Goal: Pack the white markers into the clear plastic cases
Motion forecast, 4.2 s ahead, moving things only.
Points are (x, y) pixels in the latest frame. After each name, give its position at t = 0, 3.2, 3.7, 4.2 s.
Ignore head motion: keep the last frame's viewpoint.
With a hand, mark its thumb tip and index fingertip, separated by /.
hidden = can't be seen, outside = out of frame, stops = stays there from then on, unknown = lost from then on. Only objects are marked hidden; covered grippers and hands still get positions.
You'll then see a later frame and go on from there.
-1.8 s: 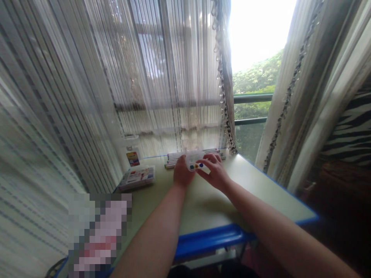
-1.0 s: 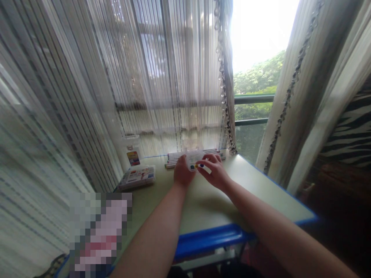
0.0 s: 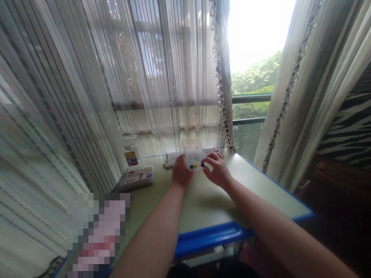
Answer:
white marker with turquoise end: hidden (211, 162) (212, 167) (217, 166)
right hand: (204, 167)/(201, 164) (210, 164)/(208, 159) (215, 165)/(210, 166) (215, 167)/(218, 167)

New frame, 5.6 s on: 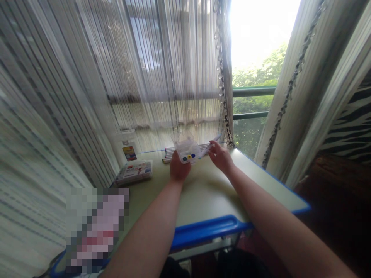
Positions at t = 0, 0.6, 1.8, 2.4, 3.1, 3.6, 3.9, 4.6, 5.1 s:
white marker with turquoise end: (210, 147) (219, 140) (211, 149) (212, 151) (208, 152) (209, 152) (207, 146) (207, 147) (208, 151)
right hand: (211, 152)/(208, 142) (218, 141)/(216, 139) (209, 148)/(209, 147) (206, 150)/(211, 148) (204, 154)/(208, 150) (205, 154)/(207, 148) (206, 151)/(206, 144) (211, 150)/(207, 146) (204, 151)/(205, 149)

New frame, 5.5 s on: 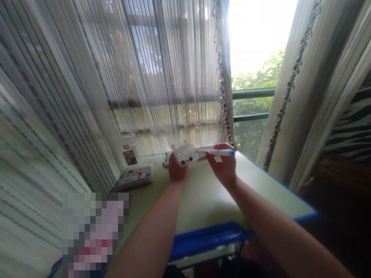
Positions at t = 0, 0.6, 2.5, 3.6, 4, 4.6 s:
white marker with turquoise end: (218, 153) (202, 161) hidden (195, 158) stops
white marker with green end: hidden hidden hidden (209, 158) (217, 161) (213, 161)
right hand: (208, 153)/(215, 148) (194, 162)/(199, 158) (207, 164)/(204, 162) (208, 165)/(201, 160) (207, 162)/(205, 162) (206, 162)/(201, 162)

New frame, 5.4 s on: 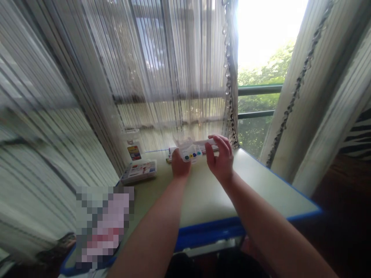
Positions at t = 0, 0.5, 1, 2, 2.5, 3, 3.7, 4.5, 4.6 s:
white marker with green end: (204, 142) (199, 146) (198, 151) stops
right hand: (208, 147)/(210, 135) (196, 150)/(197, 140) (196, 152)/(193, 147) (201, 150)/(196, 146) (199, 152)/(194, 150) (203, 150)/(200, 145) (205, 159)/(203, 155) (203, 160)/(204, 152) (202, 161)/(204, 154)

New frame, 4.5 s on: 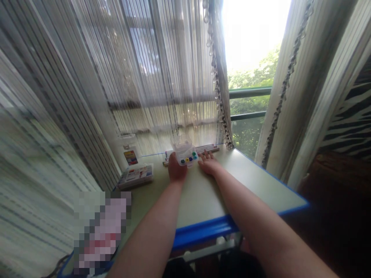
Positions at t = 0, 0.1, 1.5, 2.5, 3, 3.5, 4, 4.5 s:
white marker with pink end: hidden hidden (206, 157) (201, 145) (198, 145) (186, 160) (191, 158) (189, 155)
right hand: (199, 161)/(200, 154) (198, 163)/(200, 156) (199, 162)/(198, 161) (201, 144)/(199, 143) (198, 146)/(201, 141) (183, 162)/(181, 161) (186, 158)/(186, 159) (186, 156)/(186, 156)

